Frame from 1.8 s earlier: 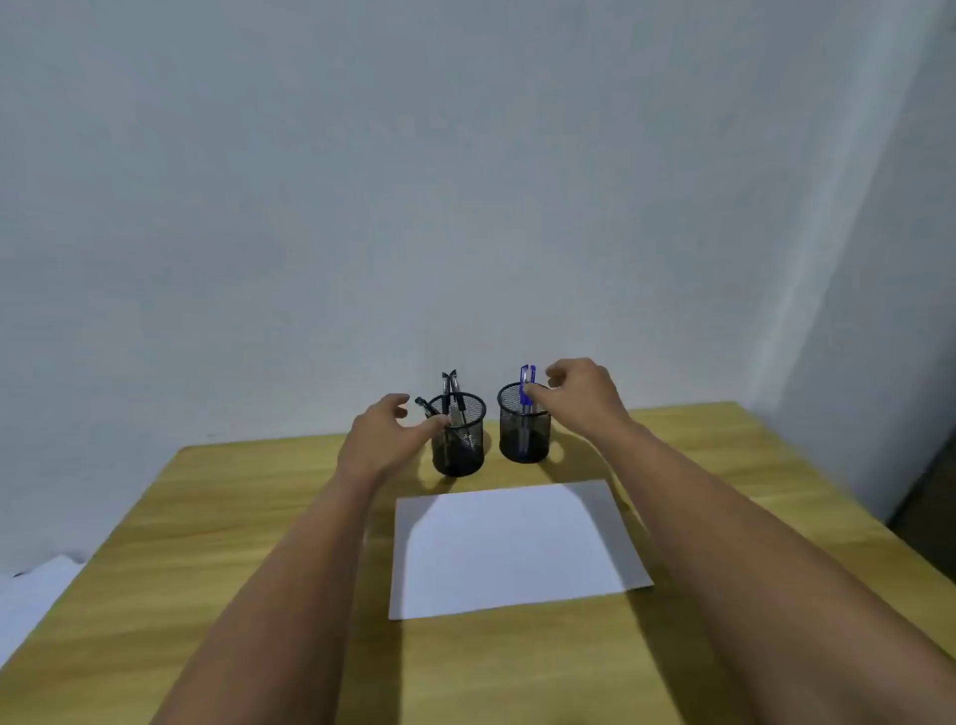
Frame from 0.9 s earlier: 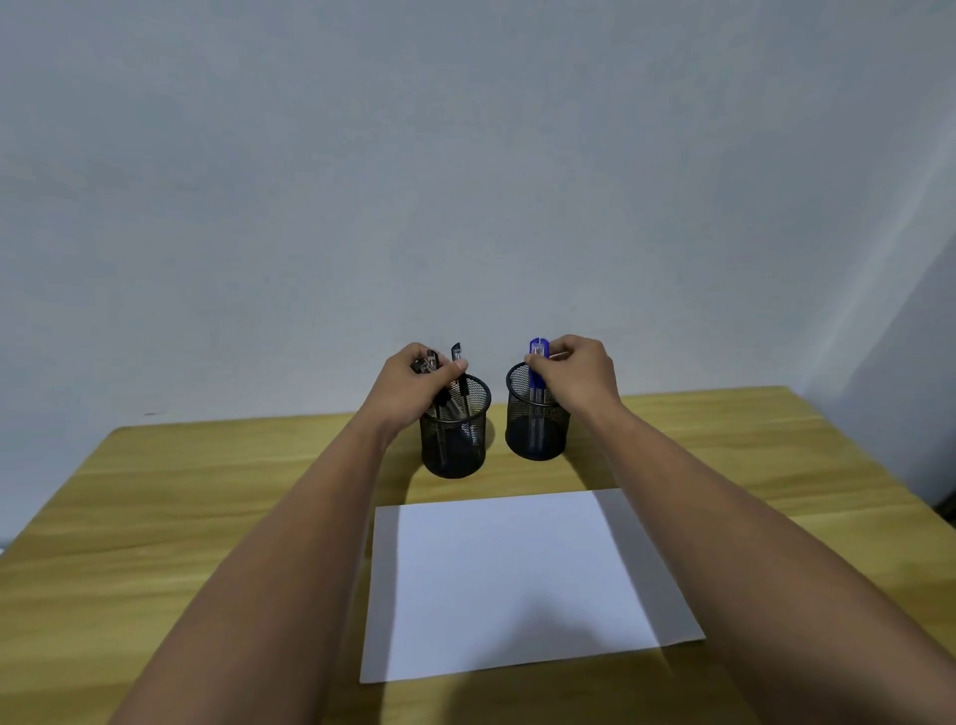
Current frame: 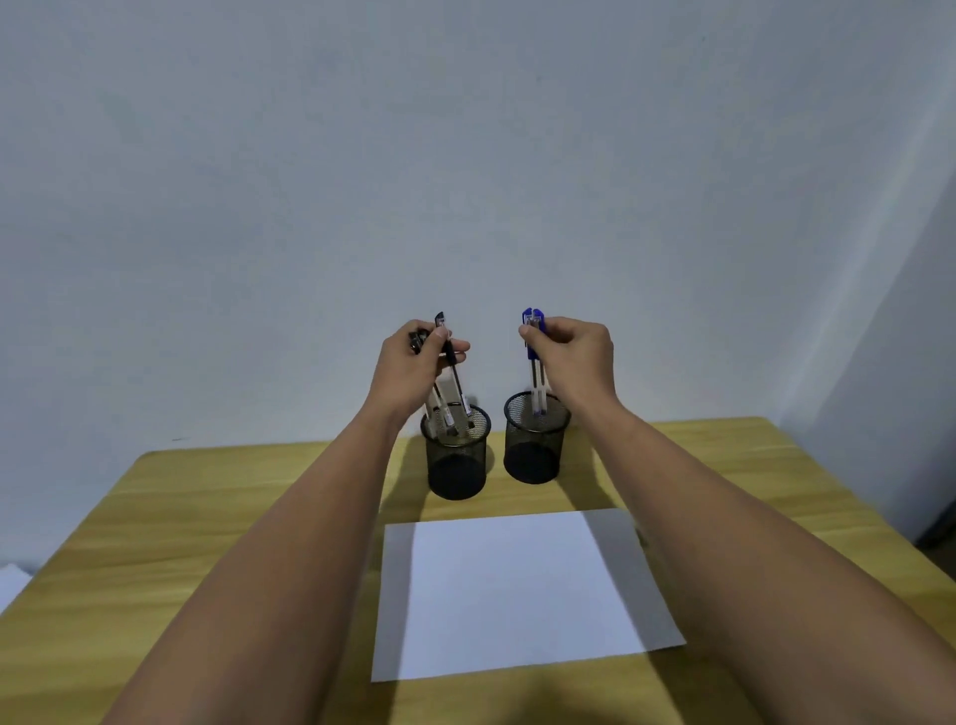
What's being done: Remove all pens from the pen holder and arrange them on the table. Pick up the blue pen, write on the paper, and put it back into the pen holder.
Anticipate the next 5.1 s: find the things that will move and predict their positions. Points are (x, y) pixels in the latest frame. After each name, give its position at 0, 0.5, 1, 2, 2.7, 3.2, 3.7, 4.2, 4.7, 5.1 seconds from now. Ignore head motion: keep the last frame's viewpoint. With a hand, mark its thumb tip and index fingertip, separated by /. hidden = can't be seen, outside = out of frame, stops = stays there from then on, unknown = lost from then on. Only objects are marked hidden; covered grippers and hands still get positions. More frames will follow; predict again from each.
bunch of black pens: (444, 378) (268, 507) (246, 596) (233, 615) stops
blue pen: (539, 360) (402, 448) (309, 561) (314, 519) (475, 463) (482, 474) (583, 452) (504, 534) (548, 547) (548, 526)
blue pen: (532, 360) (382, 462) (282, 597) stops
left hand: (439, 331)/(446, 341) (305, 423)/(307, 439) (278, 530)/(241, 525) (273, 520)/(265, 472) (432, 503)/(421, 531) (453, 506)/(445, 555) (371, 534)/(345, 583) (364, 539)/(348, 527) (430, 601)/(416, 538) (427, 600)/(423, 540)
right hand: (524, 327)/(524, 332) (379, 406)/(395, 420) (299, 536)/(325, 502) (313, 532)/(328, 537) (474, 446)/(460, 473) (485, 448)/(464, 475) (579, 435)/(562, 462) (492, 548)/(494, 531) (531, 564)/(533, 545) (527, 496)/(509, 503)

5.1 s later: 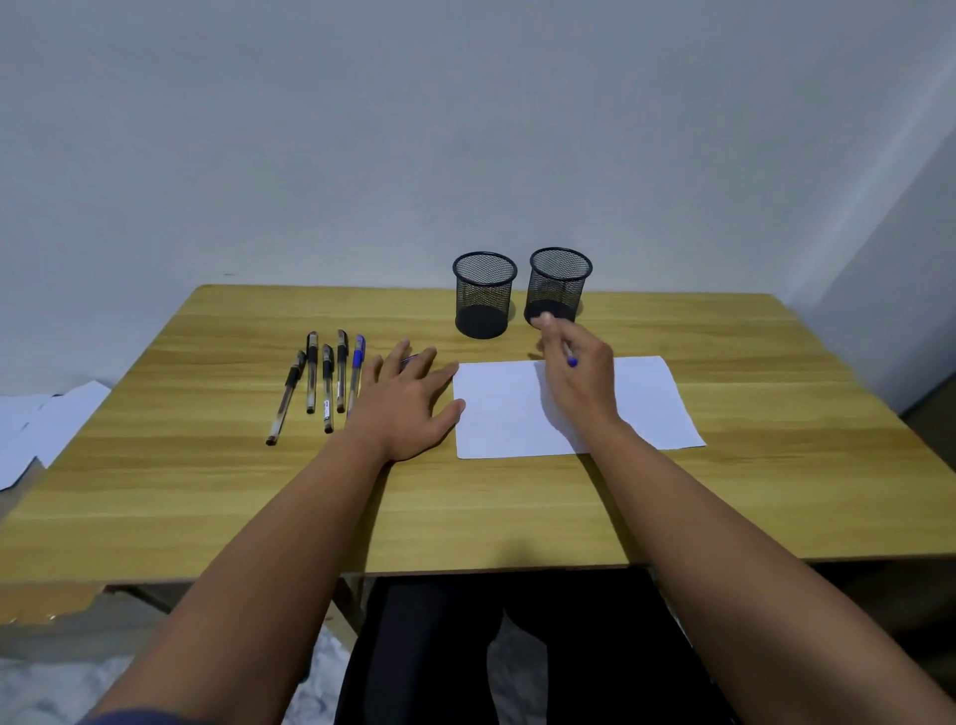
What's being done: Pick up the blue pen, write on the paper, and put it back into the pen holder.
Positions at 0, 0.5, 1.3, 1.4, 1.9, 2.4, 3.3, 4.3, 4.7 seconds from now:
blue pen: (565, 347) (509, 338) (491, 347) (492, 347) (493, 345) (495, 344) (500, 341) (522, 336) (521, 312)
right hand: (549, 320)/(532, 328) (478, 320)/(473, 338) (454, 341)/(468, 364) (456, 345)/(468, 366) (463, 344)/(473, 364) (467, 348)/(476, 366) (472, 345)/(481, 364) (492, 336)/(496, 354) (483, 294)/(495, 322)

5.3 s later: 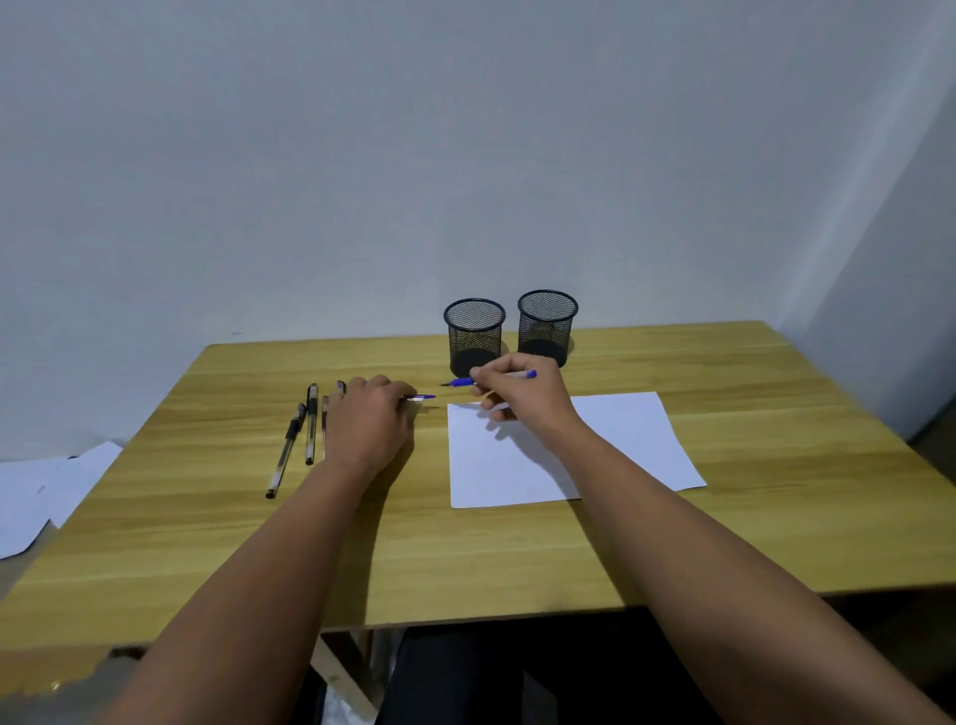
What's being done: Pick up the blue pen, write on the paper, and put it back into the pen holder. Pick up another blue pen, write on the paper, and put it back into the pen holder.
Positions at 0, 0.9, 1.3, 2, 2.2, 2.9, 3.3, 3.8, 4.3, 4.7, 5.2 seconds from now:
blue pen: (491, 378) (519, 378) (539, 369) (542, 379) (556, 376) (568, 261) (538, 307) stops
blue pen: (354, 416) (354, 416) (354, 416) (354, 416) (354, 416) (354, 416) (354, 416) (352, 420) (350, 425) (375, 405) (446, 339)
left hand: (409, 398)/(410, 390) (450, 376)/(458, 365) (459, 370)/(467, 359) (486, 369)/(495, 368) (507, 361)/(512, 371) (572, 327)/(518, 308) (572, 330)/(521, 321) (435, 293)/(414, 287) (341, 397)/(345, 387) (343, 394)/(341, 364) (401, 359)/(401, 357)
right hand: (476, 374)/(480, 382) (520, 369)/(513, 377) (543, 363)/(537, 368) (544, 378)/(542, 380) (556, 379)/(556, 380) (557, 276)/(566, 276) (554, 285)/(559, 287) (489, 289)/(484, 295) (347, 421)/(374, 420) (363, 403)/(389, 401) (458, 333)/(459, 336)

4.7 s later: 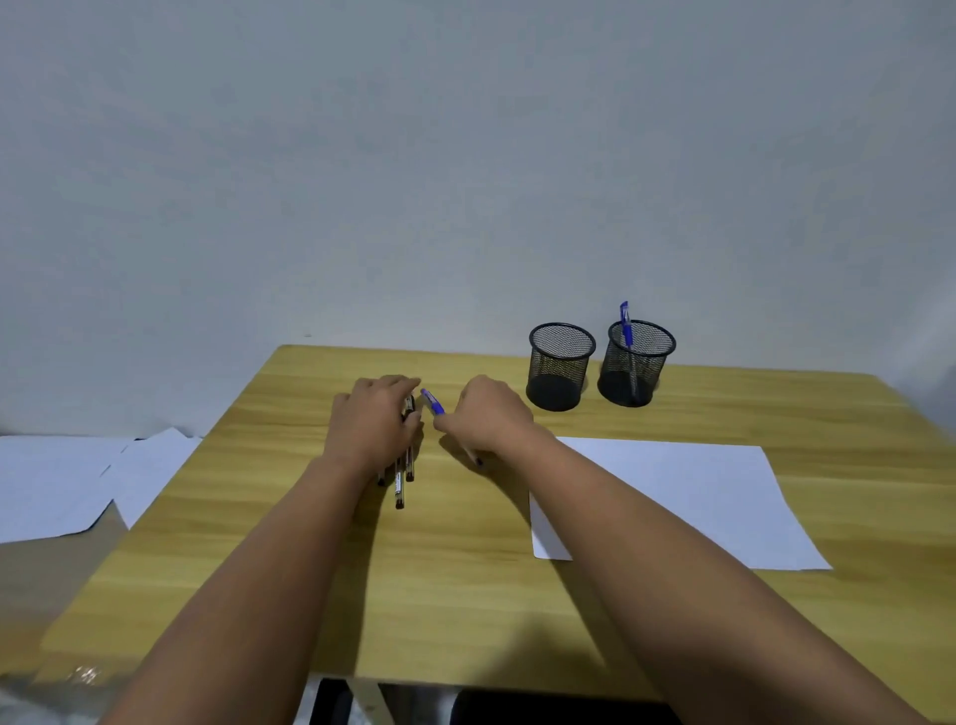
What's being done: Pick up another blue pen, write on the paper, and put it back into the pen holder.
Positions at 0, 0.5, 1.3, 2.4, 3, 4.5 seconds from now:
blue pen: (451, 428) (544, 369) (613, 379) (651, 419) (608, 427) (605, 431)
left hand: (418, 411)/(416, 379) (492, 384)/(490, 381) (580, 398)/(573, 436) (554, 478)/(535, 438) stops
right hand: (439, 423)/(466, 424) (558, 362)/(557, 366) (600, 366)/(596, 381) (624, 406)/(614, 410) (565, 402)/(568, 429) (563, 418)/(569, 443)

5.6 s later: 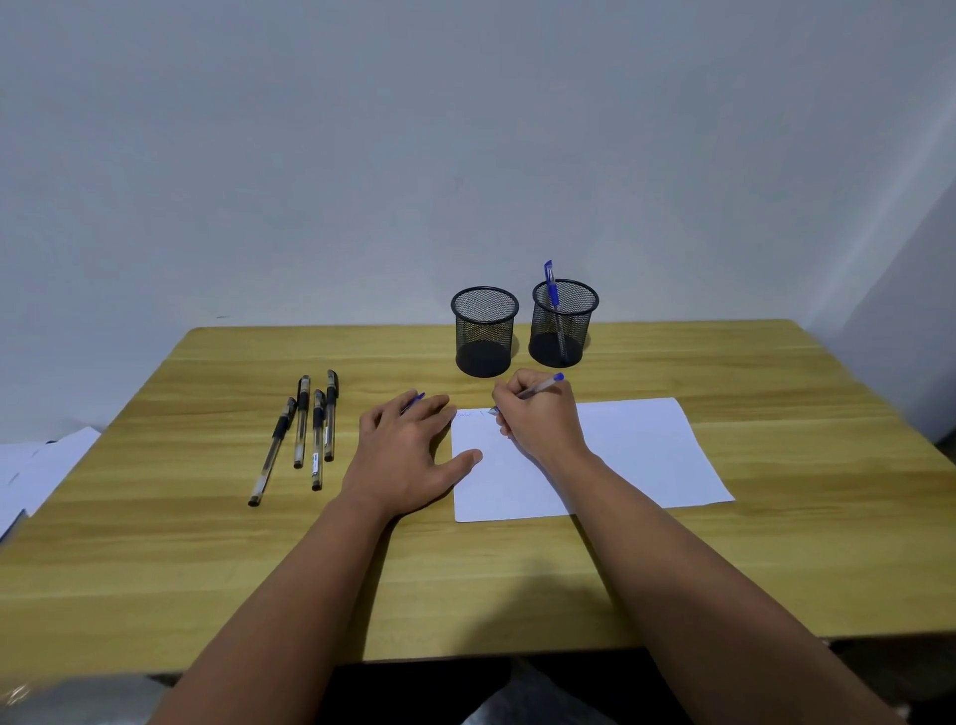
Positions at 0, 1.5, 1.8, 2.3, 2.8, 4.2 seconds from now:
blue pen: (529, 393) (533, 388) (546, 383) (559, 354) (512, 381) (615, 305)
left hand: (475, 451)/(455, 404) (475, 449)/(455, 402) (476, 449)/(456, 404) (429, 405)/(418, 377) (420, 400)/(426, 391) (571, 252)/(569, 241)
right hand: (499, 388)/(507, 412) (509, 386)/(524, 408) (514, 376)/(526, 402) (515, 332)/(530, 361) (503, 371)/(504, 381) (605, 309)/(613, 311)

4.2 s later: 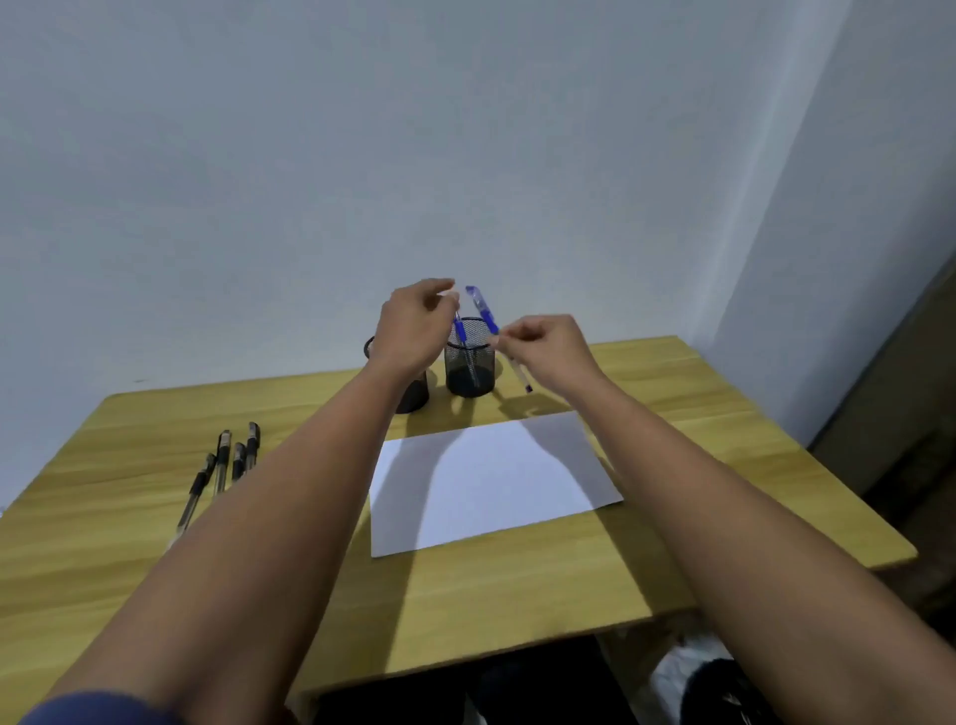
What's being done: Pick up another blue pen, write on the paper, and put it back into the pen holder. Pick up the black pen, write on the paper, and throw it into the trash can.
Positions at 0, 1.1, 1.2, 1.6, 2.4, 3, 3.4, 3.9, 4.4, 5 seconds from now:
blue pen: (500, 339) (454, 347) stops
black pen: (252, 445) (252, 445) (252, 445) (252, 445) (304, 395) (549, 352) (521, 394) (470, 407) (466, 422) (460, 419)
left hand: (454, 298)/(455, 288) (388, 335)/(367, 324) (337, 350)/(324, 338) (240, 436)/(241, 435) (290, 421)/(288, 391) (378, 419)/(361, 448) (330, 442)/(326, 441) (382, 484)/(370, 443) stops
right hand: (493, 343)/(498, 345) (442, 295)/(438, 291) (402, 319)/(396, 321) (261, 459)/(275, 462) (335, 389)/(339, 398) (549, 346)/(536, 349) (513, 377)/(520, 393) (451, 388)/(450, 408) (436, 404)/(441, 431) (431, 415)/(443, 438)

